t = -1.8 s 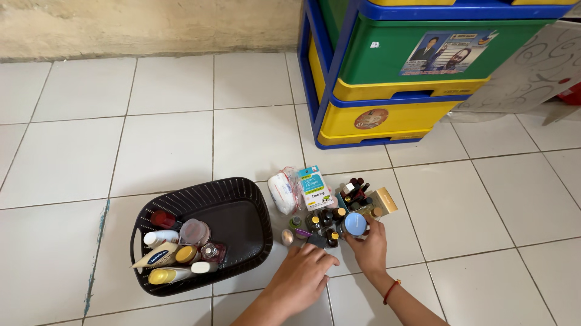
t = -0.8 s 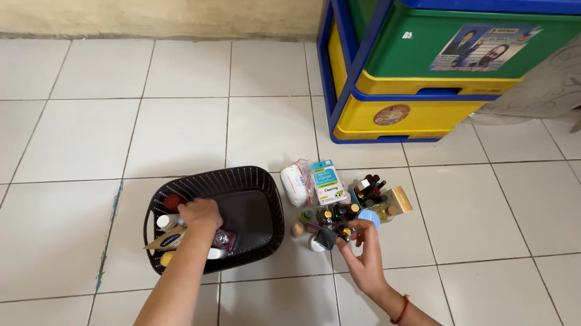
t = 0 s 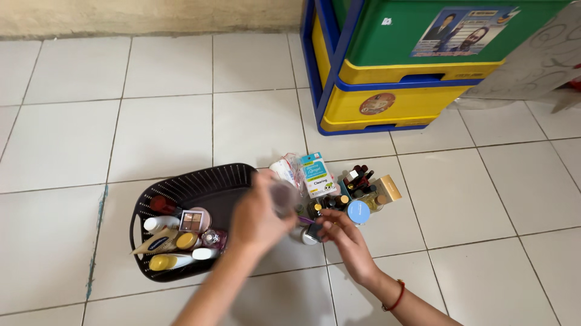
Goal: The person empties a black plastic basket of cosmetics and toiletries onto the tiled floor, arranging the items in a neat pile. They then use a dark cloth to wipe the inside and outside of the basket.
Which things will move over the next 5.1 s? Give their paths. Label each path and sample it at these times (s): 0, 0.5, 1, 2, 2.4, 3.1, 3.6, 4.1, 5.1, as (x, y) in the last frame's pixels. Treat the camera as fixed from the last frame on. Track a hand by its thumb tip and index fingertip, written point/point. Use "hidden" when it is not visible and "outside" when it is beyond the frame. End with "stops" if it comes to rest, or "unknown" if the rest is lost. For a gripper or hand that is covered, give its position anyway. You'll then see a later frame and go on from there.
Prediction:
small translucent round container: (282, 197) (385, 240) (383, 222) (380, 219) (380, 219) (380, 219) (380, 219) (380, 219) hidden
brown bottle with yellow cap: (187, 241) (187, 241) (187, 241) (187, 241) (193, 226) (205, 193) (319, 248) (423, 218) (390, 217)
left hand: (292, 214)/(270, 177) (334, 260)/(333, 226) (328, 264)/(334, 239) (253, 212)/(258, 197) (182, 234)/(186, 238) (211, 205)/(198, 179) (314, 259)/(315, 228) (287, 243)/(297, 214) (222, 239)/(218, 217)
right hand: (328, 225)/(321, 215) (392, 240)/(385, 241) (389, 227)/(390, 226) (385, 233)/(393, 233) (365, 235)/(368, 232) (350, 227)/(354, 218) (312, 263)/(310, 242) (414, 215)/(420, 216) (384, 230)/(415, 217)

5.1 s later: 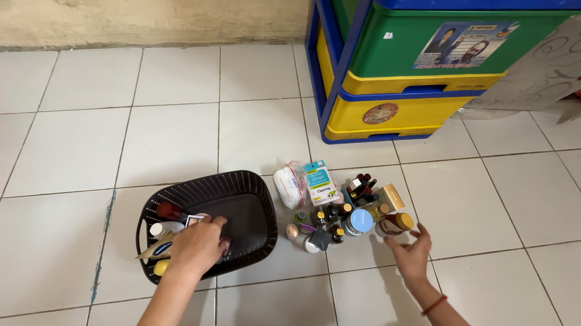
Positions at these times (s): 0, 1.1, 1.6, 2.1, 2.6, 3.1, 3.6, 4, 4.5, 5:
pink glass perfume bottle: (223, 245) (280, 221) (343, 259) (378, 249) (378, 238) stops
beige Vaseline tube: (158, 249) (158, 249) (158, 249) (158, 249) (158, 249) (158, 249) (167, 246) (165, 245) (195, 213) (307, 238)
left hand: (226, 244)/(222, 222) (271, 228)/(274, 214) (331, 272)/(334, 239) (307, 276)/(309, 245) (306, 284)/(310, 255) (250, 233)/(249, 219) (160, 234)/(146, 237) (147, 249)/(145, 244) (186, 206)/(180, 210) (300, 232)/(297, 229)
right hand: (387, 238)/(419, 225) (311, 261)/(323, 219) (328, 279)/(329, 249) (367, 258)/(378, 249) (367, 244)/(379, 235) (366, 248)/(384, 235) (356, 264)/(358, 265) (348, 259)/(346, 258) (352, 239)/(350, 237) (328, 268)/(329, 232)

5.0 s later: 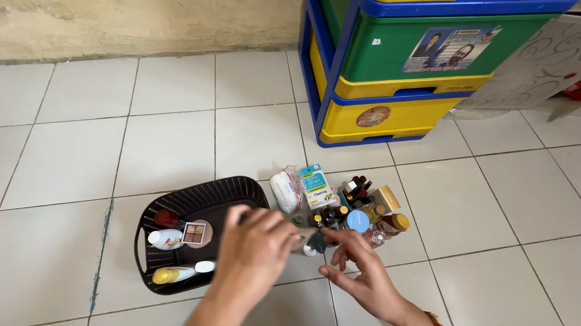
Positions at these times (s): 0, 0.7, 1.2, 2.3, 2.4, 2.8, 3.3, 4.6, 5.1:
beige Vaseline tube: (298, 239) (356, 249) (354, 242) hidden hidden (351, 247) stops
white lotion bottle with yellow cap: (172, 274) (172, 274) (172, 274) (174, 268) (175, 263) (213, 221) (290, 215) (344, 165) (342, 166)
left hand: (297, 237)/(294, 234) (301, 232)/(302, 225) (269, 240)/(270, 226) (166, 260)/(167, 255) (160, 256)/(163, 248) (198, 227)/(202, 207) (283, 216)/(280, 209) (171, 221)/(164, 200) (165, 246)/(165, 235)
right hand: (325, 272)/(326, 236) (369, 256)/(372, 251) (366, 251)/(373, 249) (328, 246)/(332, 235) (324, 247)/(326, 237) (291, 244)/(293, 219) (288, 231)/(284, 190) (345, 166)/(358, 156) (347, 166)/(360, 147)

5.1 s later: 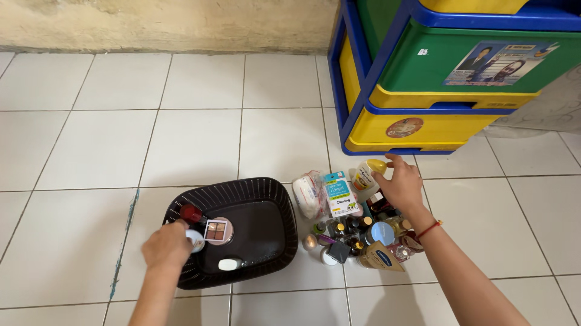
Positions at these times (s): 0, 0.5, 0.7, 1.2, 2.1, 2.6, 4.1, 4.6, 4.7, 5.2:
white bottle with round white cap: (193, 240) (256, 198) (306, 204) (424, 155) (390, 179) stops
dark bottle with red cap: (192, 215) (192, 215) (192, 215) (192, 215) (192, 216) (192, 216) (323, 206) (438, 154) (440, 160) (409, 187)
left hand: (187, 241)/(187, 230) (258, 205)/(246, 183) (311, 209)/(299, 176) (280, 222)/(276, 192) (212, 217)/(206, 200) (201, 223)/(191, 204) (331, 226)/(333, 192) (312, 231)/(312, 225) (310, 229)/(310, 223) (292, 215)/(291, 210)
right hand: (373, 174)/(387, 156) (309, 202)/(312, 160) (307, 223)/(300, 180) (428, 152)/(440, 149) (386, 179)/(401, 168) (385, 172)/(407, 154) (324, 228)/(320, 199) (429, 155)/(456, 141) (432, 158)/(455, 148) (405, 191)/(419, 181)

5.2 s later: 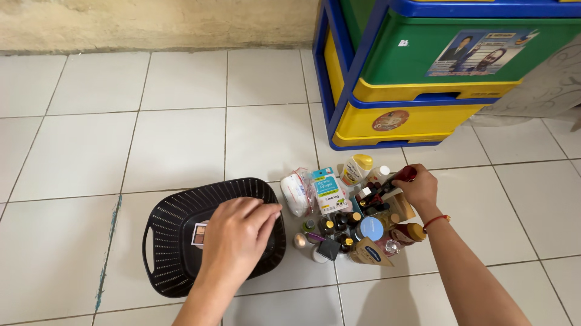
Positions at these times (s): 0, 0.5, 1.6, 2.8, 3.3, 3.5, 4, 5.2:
white bottle with oval cap: (214, 267) (214, 267) (266, 223) (380, 224) stops
square eyeshadow palette: (199, 234) (199, 234) (199, 234) (199, 234) (199, 234) (199, 234) (207, 231) (316, 216)
left hand: (276, 213)/(276, 208) (221, 217)/(224, 200) (271, 232)/(264, 212) (301, 245)/(305, 226) (257, 225)/(263, 211) (200, 217)/(203, 205) (218, 241)/(207, 223) (305, 238)/(291, 194)
right hand: (394, 183)/(407, 172) (392, 187)/(404, 175) (345, 219)/(348, 180) (381, 231)/(388, 213) (379, 234)/(385, 216) (379, 243)/(386, 201) (389, 223)/(401, 173) (326, 239)/(313, 196)

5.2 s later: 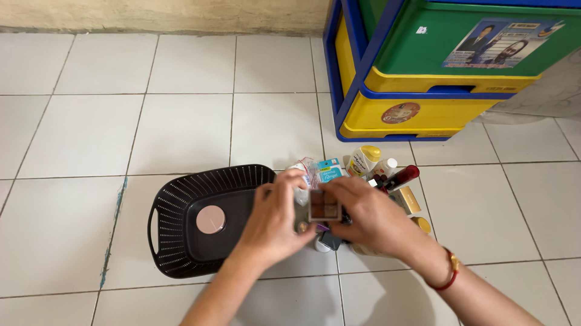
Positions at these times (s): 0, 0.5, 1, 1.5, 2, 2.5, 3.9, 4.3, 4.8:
square eyeshadow palette: (324, 205) (454, 191) (433, 231) (429, 228) hidden hidden hidden hidden hidden
round pink compact: (211, 219) (213, 218) (209, 219) (214, 221) (250, 181) (411, 198) (464, 270) hidden hidden
left hand: (312, 226)/(299, 181) (223, 225)/(207, 198) (213, 236)/(208, 206) (221, 237)/(215, 208) (266, 196)/(242, 161) (415, 238)/(392, 174) (273, 217)/(263, 169) (187, 198)/(172, 170) (166, 201)/(151, 184)
right hand: (333, 228)/(321, 185) (443, 203)/(457, 183) (416, 240)/(426, 233) (411, 241)/(427, 226) (462, 176)/(474, 167) (421, 204)/(411, 188) (519, 215)/(538, 211) (304, 272)/(317, 234) (360, 277)/(355, 258)

